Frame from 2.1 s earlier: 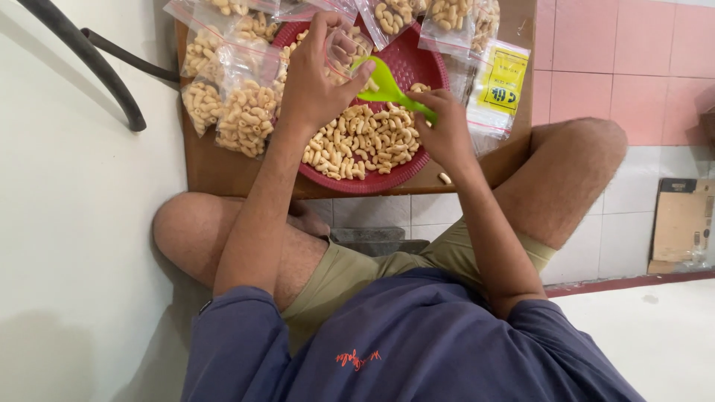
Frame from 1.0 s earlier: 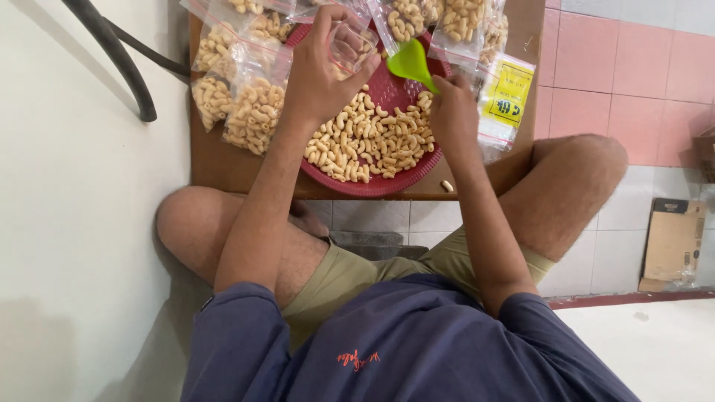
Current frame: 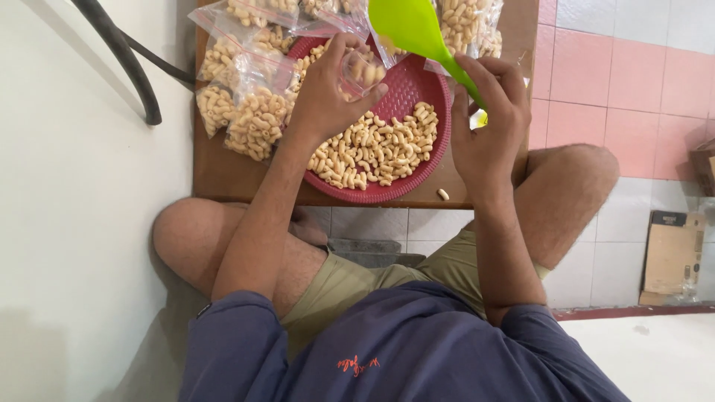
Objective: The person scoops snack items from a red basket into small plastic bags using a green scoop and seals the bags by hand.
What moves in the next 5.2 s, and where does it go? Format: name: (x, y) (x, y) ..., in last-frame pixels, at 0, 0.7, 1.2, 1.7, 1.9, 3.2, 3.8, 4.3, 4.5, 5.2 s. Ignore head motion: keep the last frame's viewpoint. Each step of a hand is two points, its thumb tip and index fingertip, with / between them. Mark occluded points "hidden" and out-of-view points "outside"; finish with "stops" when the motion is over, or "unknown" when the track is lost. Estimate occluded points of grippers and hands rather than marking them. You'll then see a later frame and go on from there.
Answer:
green plastic scoop: (430, 45) (397, 86) (406, 76) (436, 36) (426, 37) (387, 109) (426, 53) (416, 43) (420, 44) (399, 71)
small clear zip bag of snacks: (361, 70) (349, 64) (341, 58) (351, 67) (353, 65) (347, 65) (356, 76) (357, 70) (353, 71) (335, 58)
left hand: (387, 86)/(365, 54) (375, 75)/(356, 42) (370, 67)/(346, 34) (381, 81)/(358, 47) (381, 79)/(357, 45) (374, 73)/(353, 40) (377, 87)/(355, 53) (378, 81)/(356, 51) (378, 80)/(355, 54) (361, 60)/(338, 30)
right hand: (464, 85)/(462, 56) (417, 105)/(408, 90) (431, 106)/(424, 86) (469, 76)/(463, 41) (462, 78)/(457, 47) (406, 123)/(398, 109) (455, 87)/(450, 59) (455, 82)/(447, 55) (459, 82)/(451, 57) (421, 92)/(415, 80)

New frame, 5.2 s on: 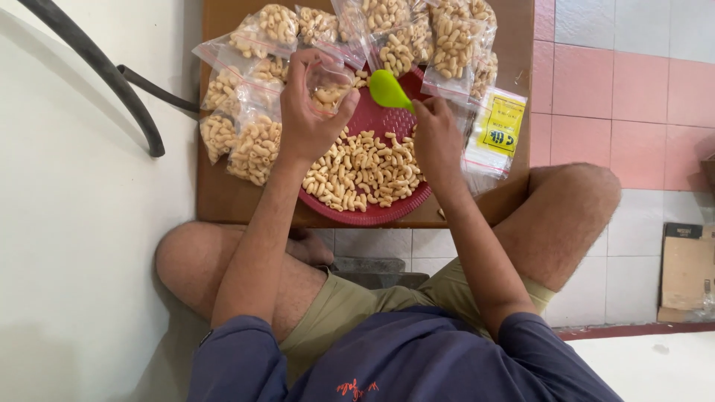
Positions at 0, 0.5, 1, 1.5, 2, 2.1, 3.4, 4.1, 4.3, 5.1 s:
green plastic scoop: (395, 95) (370, 108) (399, 97) (398, 71) (409, 77) (423, 91) (400, 73) (388, 71) (408, 66) (402, 108)
small clear zip bag of snacks: (328, 89) (331, 87) (337, 99) (344, 101) (338, 94) (338, 93) (339, 97) (342, 99) (336, 89) (332, 95)
left hand: (354, 91)/(330, 64) (354, 91)/(332, 64) (360, 113)/(337, 82) (369, 113)/(344, 83) (360, 103)/(339, 75) (359, 100)/(338, 71) (361, 107)/(341, 80) (362, 102)/(345, 74) (352, 82)/(343, 72) (356, 103)/(331, 67)
right hand: (418, 114)/(412, 103) (387, 122)/(380, 105) (425, 117)/(416, 98) (438, 101)/(427, 79) (442, 100)/(434, 85) (443, 113)/(446, 101) (433, 101)/(425, 80) (436, 98)/(425, 76) (447, 94)/(439, 69) (430, 129)/(420, 110)

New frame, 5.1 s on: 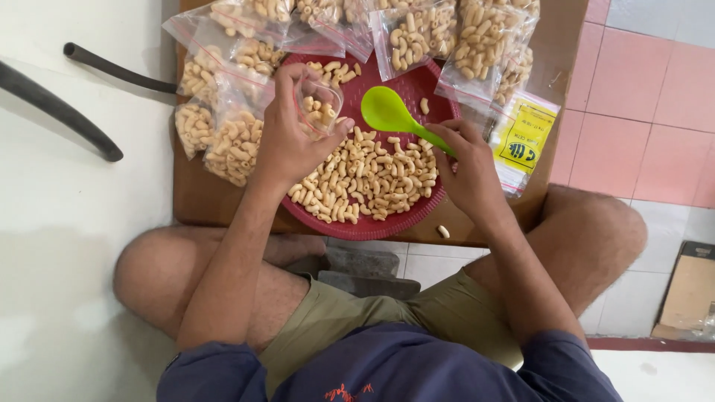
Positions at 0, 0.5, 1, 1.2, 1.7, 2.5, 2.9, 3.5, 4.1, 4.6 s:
green plastic scoop: (406, 121) (384, 92) (362, 82) (359, 104) (375, 90) (371, 79) (392, 73) (350, 93) (376, 111) (373, 95)
small clear zip bag of snacks: (318, 109) (293, 92) (296, 91) (301, 92) (306, 94) (336, 104) (312, 80) (283, 85) (308, 107) (313, 107)
left hand: (348, 119)/(318, 78) (318, 94)/(284, 57) (324, 95)/(292, 64) (329, 96)/(296, 64) (332, 100)/(302, 68) (358, 111)/(330, 78) (335, 82)/(311, 54) (308, 86)/(292, 57) (331, 116)/(319, 94) (335, 117)/(325, 100)
right hand: (435, 149)/(427, 126) (421, 124)/(409, 102) (396, 113)/(386, 94) (387, 125)/(378, 105) (406, 116)/(398, 97) (420, 119)/(419, 107) (428, 111)/(421, 95) (381, 116)/(373, 99) (407, 124)/(398, 108) (407, 113)/(398, 96)

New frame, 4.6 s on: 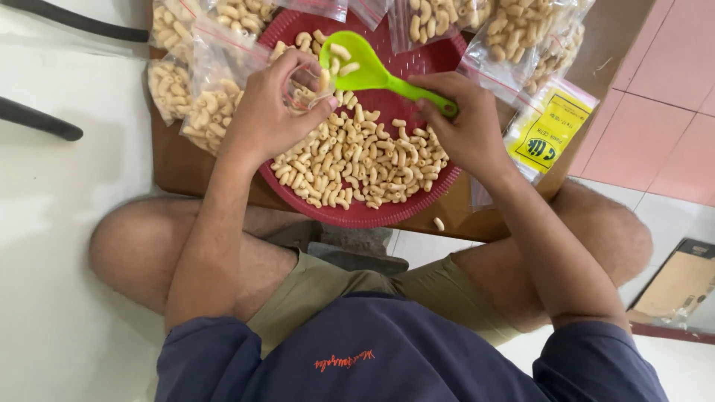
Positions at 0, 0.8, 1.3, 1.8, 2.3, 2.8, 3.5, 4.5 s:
green plastic scoop: (380, 75) (368, 60) (380, 64) (380, 95) (410, 55) (417, 56) (391, 65) (377, 117)
small clear zip bag of snacks: (306, 87) (316, 85) (314, 85) (303, 82) (310, 79) (311, 78) (321, 80) (292, 71)
left hand: (332, 101)/(321, 79) (341, 94)/(331, 54) (341, 101)/(325, 65) (332, 93)/(315, 60) (339, 93)/(321, 60) (339, 90)/(322, 55) (349, 95)/(327, 58) (328, 80)/(305, 35)
right hand: (417, 102)/(409, 80) (427, 103)/(429, 93) (423, 99)/(413, 82) (414, 112)/(404, 96) (449, 86)/(450, 65) (456, 90)/(454, 69) (443, 111)/(449, 98) (413, 128)/(405, 110)

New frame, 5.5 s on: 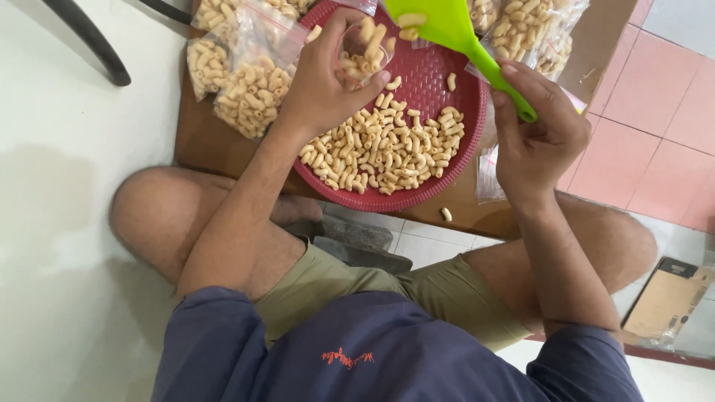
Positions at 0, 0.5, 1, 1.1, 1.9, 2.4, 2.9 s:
green plastic scoop: (460, 37) (441, 76) (400, 112) (416, 98) (479, 56) (447, 96) (457, 105)
small clear zip bag of snacks: (363, 53) (337, 57) (328, 57) (340, 55) (371, 73) (373, 91) (411, 111)
left hand: (390, 72)/(372, 35) (357, 32)/outside (372, 52)/outside (378, 57)/outside (397, 83)/(384, 50) (387, 62)/(388, 47) (415, 128)/(414, 71)
right hand: (500, 85)/(507, 69) (470, 108)/(469, 89) (432, 128)/(429, 111) (450, 119)/(446, 103) (504, 98)/(510, 80) (457, 110)/(463, 85) (393, 146)/(402, 97)

